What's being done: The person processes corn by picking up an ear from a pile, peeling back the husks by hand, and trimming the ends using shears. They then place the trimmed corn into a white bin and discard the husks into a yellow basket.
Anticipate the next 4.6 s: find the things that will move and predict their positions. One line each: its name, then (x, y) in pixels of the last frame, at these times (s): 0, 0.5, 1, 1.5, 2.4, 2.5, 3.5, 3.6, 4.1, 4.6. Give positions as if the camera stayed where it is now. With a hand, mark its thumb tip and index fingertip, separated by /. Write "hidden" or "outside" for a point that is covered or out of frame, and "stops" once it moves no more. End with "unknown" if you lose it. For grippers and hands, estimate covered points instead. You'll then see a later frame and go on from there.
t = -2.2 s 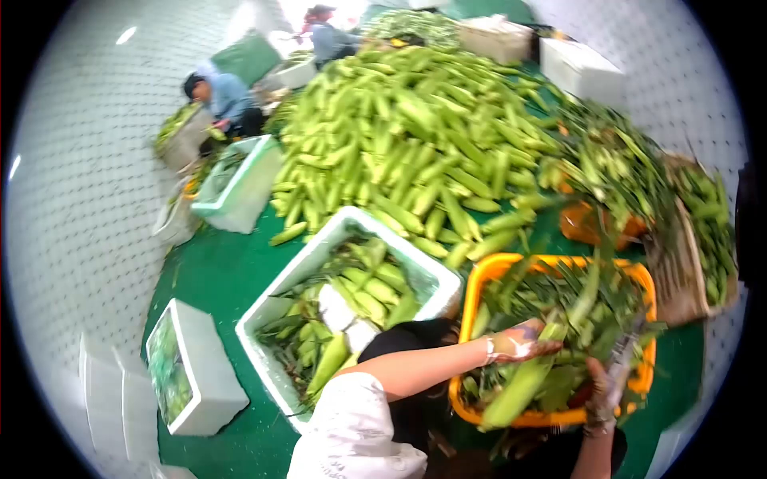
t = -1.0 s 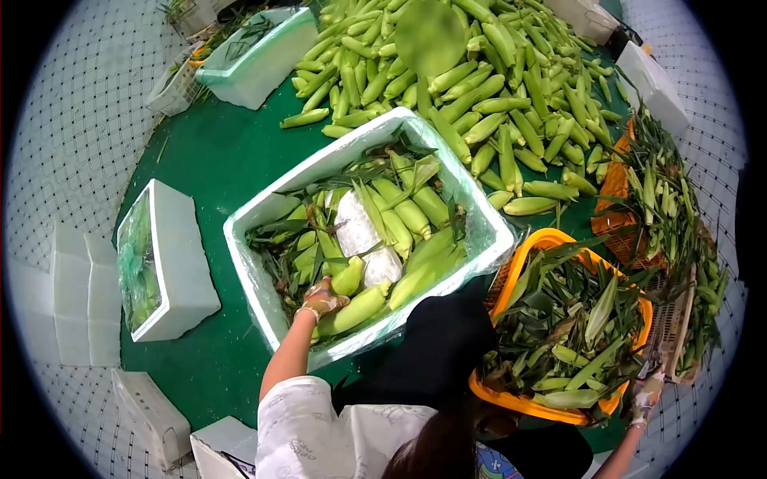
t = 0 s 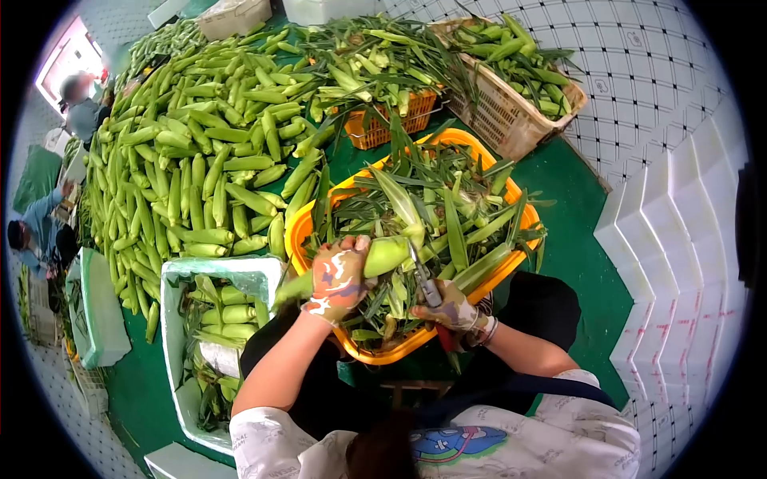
red-handled shears: (429, 291) (452, 248) (438, 261) (444, 278) (473, 211) (426, 234) (476, 236) (480, 235) (403, 308) (429, 275)
green ear of corn: (357, 263) (405, 256) (366, 258) (370, 286) (354, 276) (362, 274) hidden hidden hidden hidden
green ear of corn: hidden hidden hidden hidden hidden hidden (251, 385) (249, 385) (163, 260) (352, 233)
left hand: (369, 279)/(367, 246) (401, 270)/(419, 234) (363, 240)/(353, 224) (382, 275)/(381, 256) (363, 270)/(355, 243) (374, 263)/(372, 239) (226, 379)/(228, 382) (229, 377)/(231, 380) (133, 286)/(147, 259) (320, 218)/(332, 220)
right hand: (414, 310)/(420, 291) (439, 260)/(430, 264) (420, 284)/(438, 262) (435, 305)/(442, 287) (446, 216)/(449, 215) (408, 248)/(416, 237) (470, 222)/(459, 226) (475, 221)/(466, 224) (383, 336)/(399, 289) (407, 293)/(436, 255)

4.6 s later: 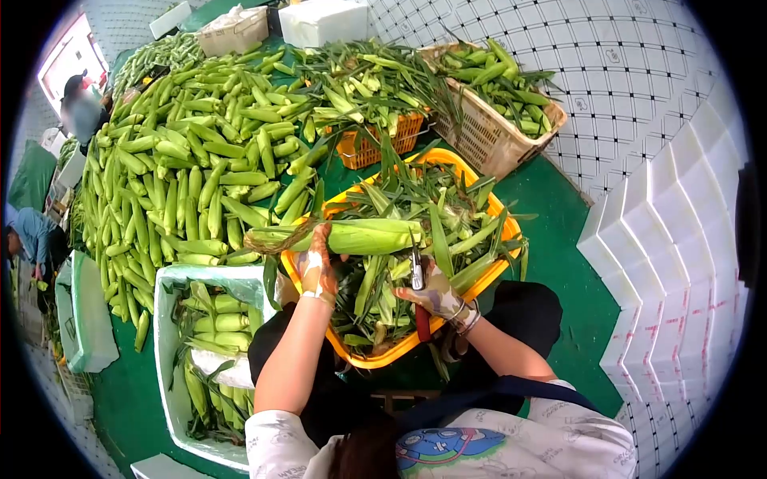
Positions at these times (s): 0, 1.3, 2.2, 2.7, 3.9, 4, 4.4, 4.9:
red-handled shears: (417, 278) (438, 260) (459, 229) (449, 272) (433, 250) (411, 239) (385, 285) (385, 275)
green ear of corn: (348, 237) (362, 291) (314, 243) hidden hidden hidden hidden hidden
green ear of corn: hidden hidden hidden hidden (393, 214) (361, 217) (278, 227) (319, 237)
left hand: (319, 223)/(329, 226) (375, 270)/(380, 273) (283, 209)/(294, 215) (132, 265)/(136, 254) (335, 243)/(323, 217) (324, 227)/(331, 219) (242, 219)/(256, 210) (299, 227)/(305, 219)
right hand: (397, 293)/(423, 261) (432, 274)/(438, 273) (457, 230)/(453, 242) (434, 263)/(435, 272) (411, 264)/(411, 241) (395, 265)/(396, 232) (367, 298)/(381, 270) (364, 286)/(378, 272)

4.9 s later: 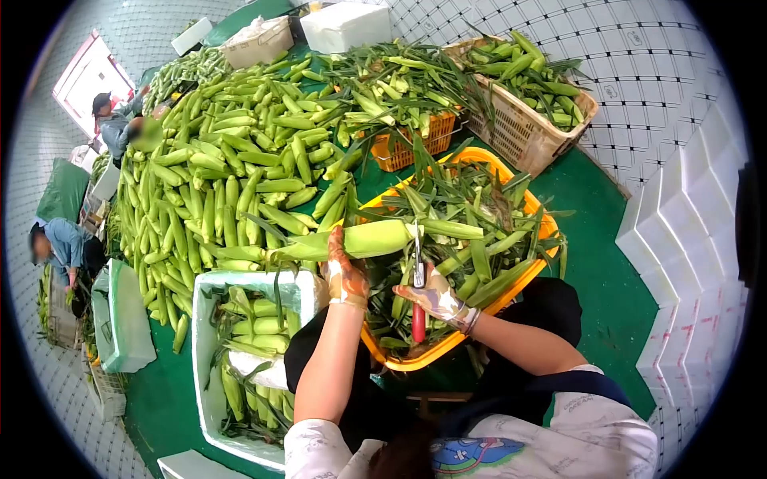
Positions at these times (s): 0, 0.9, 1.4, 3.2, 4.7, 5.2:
red-handled shears: (419, 278) (474, 296) (484, 289) (493, 223) (507, 214) (521, 181)
green ear of corn: (357, 241) (396, 318) (328, 212) hidden hidden hidden
green ear of corn: hidden hidden hidden (464, 226) (456, 232) (481, 224)
left hand: (332, 233)/(339, 225) (413, 302)/(416, 285) (303, 193)/(301, 204) (438, 254)/(441, 246) (415, 234)/(414, 231) (428, 247)/(417, 227)
right hand: (398, 290)/(413, 276) (471, 322)/(458, 285) (476, 290)/(474, 296) (475, 224)/(475, 209) (477, 221)/(492, 194) (489, 195)/(501, 175)

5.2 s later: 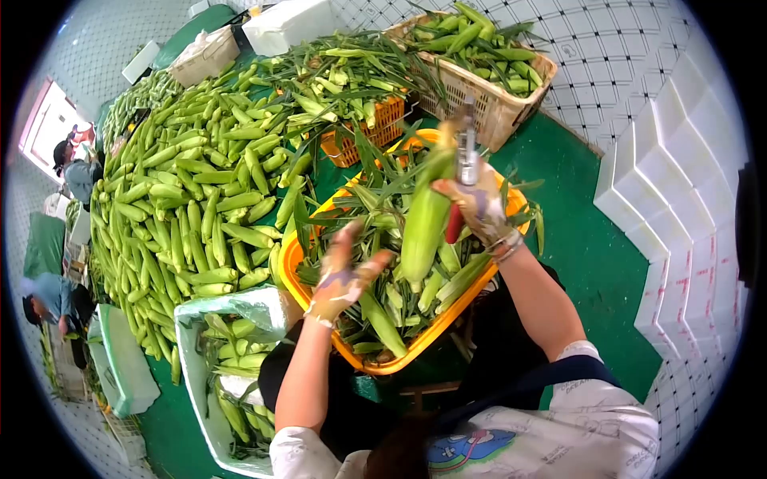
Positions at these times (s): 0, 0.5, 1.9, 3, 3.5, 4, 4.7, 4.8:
red-handled shears: (466, 165) (406, 279) (437, 282) (447, 256) (452, 266) hidden hidden hidden
green ear of corn: (425, 222) (308, 234) (361, 296) (205, 205) hidden hidden hidden hidden
left hand: (373, 254)/(361, 232) (289, 230)/(297, 227) (368, 290)/(364, 276) (186, 217)/(191, 198) (257, 415)/(265, 418) (284, 379)/(285, 375) unknown
right hand: (430, 188)/(442, 163) (391, 300)/(404, 267) (426, 303)/(438, 299) (434, 255)/(430, 247) (446, 272)/(445, 274) (406, 339)/(411, 340) (326, 356)/(329, 340) (308, 355)/(306, 336)

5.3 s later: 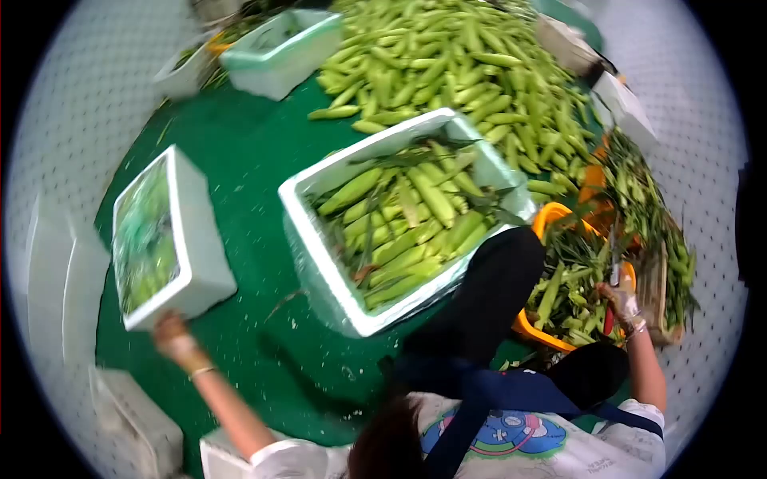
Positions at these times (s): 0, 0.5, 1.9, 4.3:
red-handled shears: (614, 281) (604, 338) (647, 289) (598, 309)
green ear of corn: hidden (436, 199) (590, 256) hidden
left hand: (167, 323)/(167, 318) (445, 189)/(431, 192) (608, 246)/(598, 240) (429, 186)/(428, 191)
right hand: (601, 285)/(607, 275) (594, 344)/(603, 332) (641, 300)/(646, 299) (590, 312)/(606, 304)

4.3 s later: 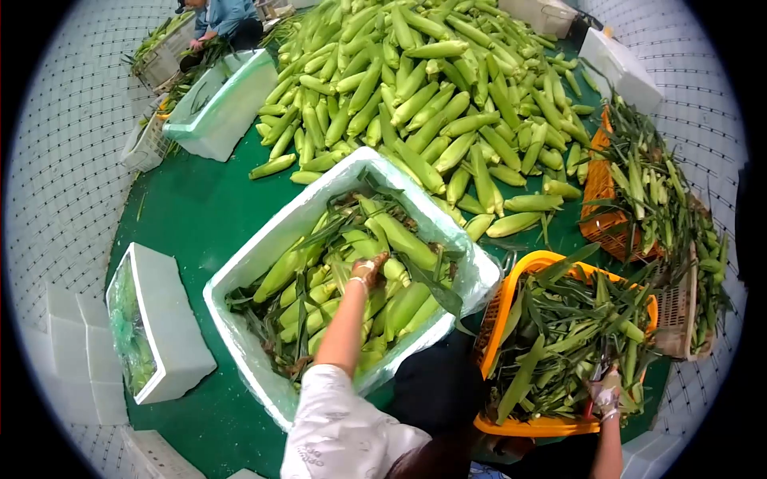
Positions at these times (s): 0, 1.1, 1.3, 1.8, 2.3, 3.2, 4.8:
red-handled shears: (598, 377) (625, 403) (606, 409) (639, 409) (601, 395) (577, 412) (645, 382)
green ear of corn: (376, 256) (575, 356) (573, 387) (563, 404) (510, 67) hidden hidden
green ear of corn: (401, 238) (401, 238) (401, 238) (401, 238) (401, 238) (478, 210) (597, 379)
left hand: (367, 250)/(372, 251) (597, 332)/(586, 336) (599, 386)/(588, 352) (580, 407)/(581, 388) (501, 69)/(508, 60) (425, 185)/(431, 176) (604, 340)/(600, 333)
right hand: (586, 384)/(610, 367) (621, 409)/(638, 397) (591, 426)/(615, 397) (628, 413)/(618, 417) (599, 399)/(590, 394) (562, 413)/(588, 383) (648, 376)/(650, 366)

